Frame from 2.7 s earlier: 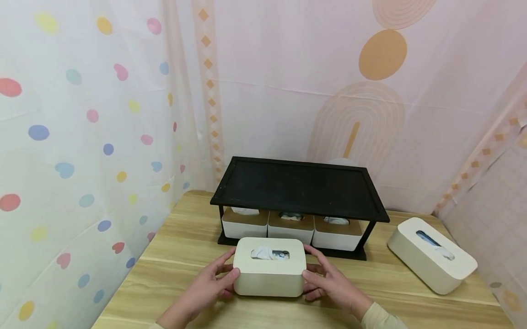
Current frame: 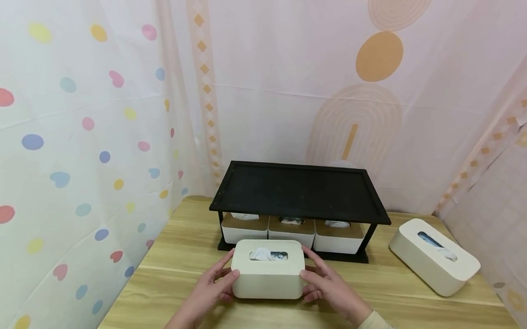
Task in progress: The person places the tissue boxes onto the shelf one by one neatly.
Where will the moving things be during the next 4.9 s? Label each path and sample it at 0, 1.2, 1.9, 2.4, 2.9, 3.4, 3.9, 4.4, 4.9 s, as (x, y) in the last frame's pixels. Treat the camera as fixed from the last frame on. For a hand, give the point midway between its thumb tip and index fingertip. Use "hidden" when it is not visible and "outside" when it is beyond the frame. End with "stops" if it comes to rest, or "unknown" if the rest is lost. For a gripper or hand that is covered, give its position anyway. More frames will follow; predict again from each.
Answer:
cream tissue box: (268, 268) (268, 260) (265, 255) (262, 250) (260, 243) (256, 232) (254, 220) (251, 216) (250, 211)
left hand: (225, 257) (223, 253) (219, 247) (214, 241) (210, 236) (206, 227) (205, 216) (204, 211) (202, 204)
right hand: (290, 254) (292, 248) (291, 243) (290, 240) (289, 235) (287, 227) (286, 217) (280, 213) (278, 207)

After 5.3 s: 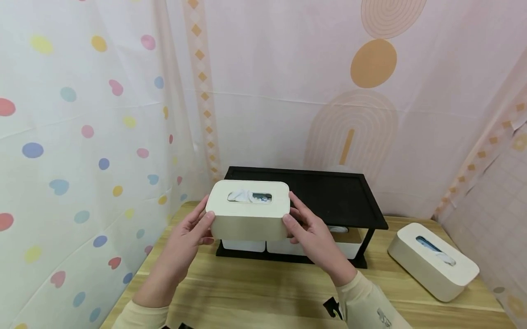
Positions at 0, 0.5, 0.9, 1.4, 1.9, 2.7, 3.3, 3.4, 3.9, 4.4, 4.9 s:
cream tissue box: (248, 209) (249, 206) (249, 205) (250, 204) (250, 202) (250, 200) (250, 198) stops
left hand: (200, 202) (203, 206) (205, 208) (207, 213) (209, 212) (210, 212) (211, 210) stops
right hand: (275, 203) (272, 203) (273, 207) (274, 211) (273, 211) (270, 212) stops

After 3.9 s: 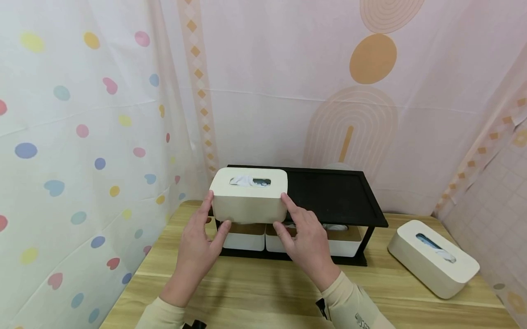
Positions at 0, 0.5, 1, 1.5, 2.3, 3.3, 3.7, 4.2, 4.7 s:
cream tissue box: (249, 195) (249, 194) (249, 194) (249, 192) (247, 187) stops
left hand: (209, 207) (209, 206) (210, 204) (210, 202) (211, 199) (209, 204) (213, 217) (253, 253) (284, 292)
right hand: (266, 209) (266, 209) (265, 208) (265, 205) (262, 202) (267, 205) (305, 217) (397, 228) (423, 243)

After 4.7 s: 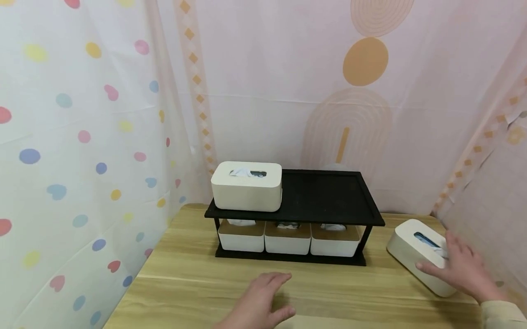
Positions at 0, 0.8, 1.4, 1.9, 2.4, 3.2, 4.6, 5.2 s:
cream tissue box: (429, 256) (429, 263) (426, 293) (393, 290) (340, 284) (315, 282) stops
left hand: (283, 291) (283, 299) (286, 303) (294, 308) (293, 300) (270, 276) stops
right hand: (420, 242) (425, 254) (427, 286) (406, 278) (362, 280) (338, 272) unknown

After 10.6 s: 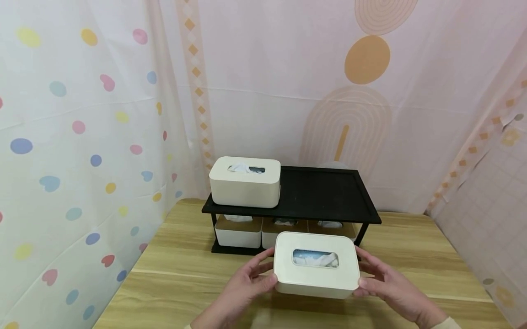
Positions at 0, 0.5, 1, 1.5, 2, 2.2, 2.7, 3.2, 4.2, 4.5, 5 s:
cream tissue box: (316, 265) (315, 248) (318, 236) (316, 230) (315, 229) (315, 229) (315, 229) (315, 229) (318, 221) (320, 216) (321, 209)
left hand: (264, 257) (261, 243) (262, 233) (262, 227) (263, 227) (263, 227) (263, 227) (263, 227) (266, 217) (269, 213) (271, 209)
right hand: (342, 258) (345, 246) (347, 237) (345, 232) (344, 231) (344, 232) (345, 232) (344, 232) (345, 222) (346, 216) (345, 212)

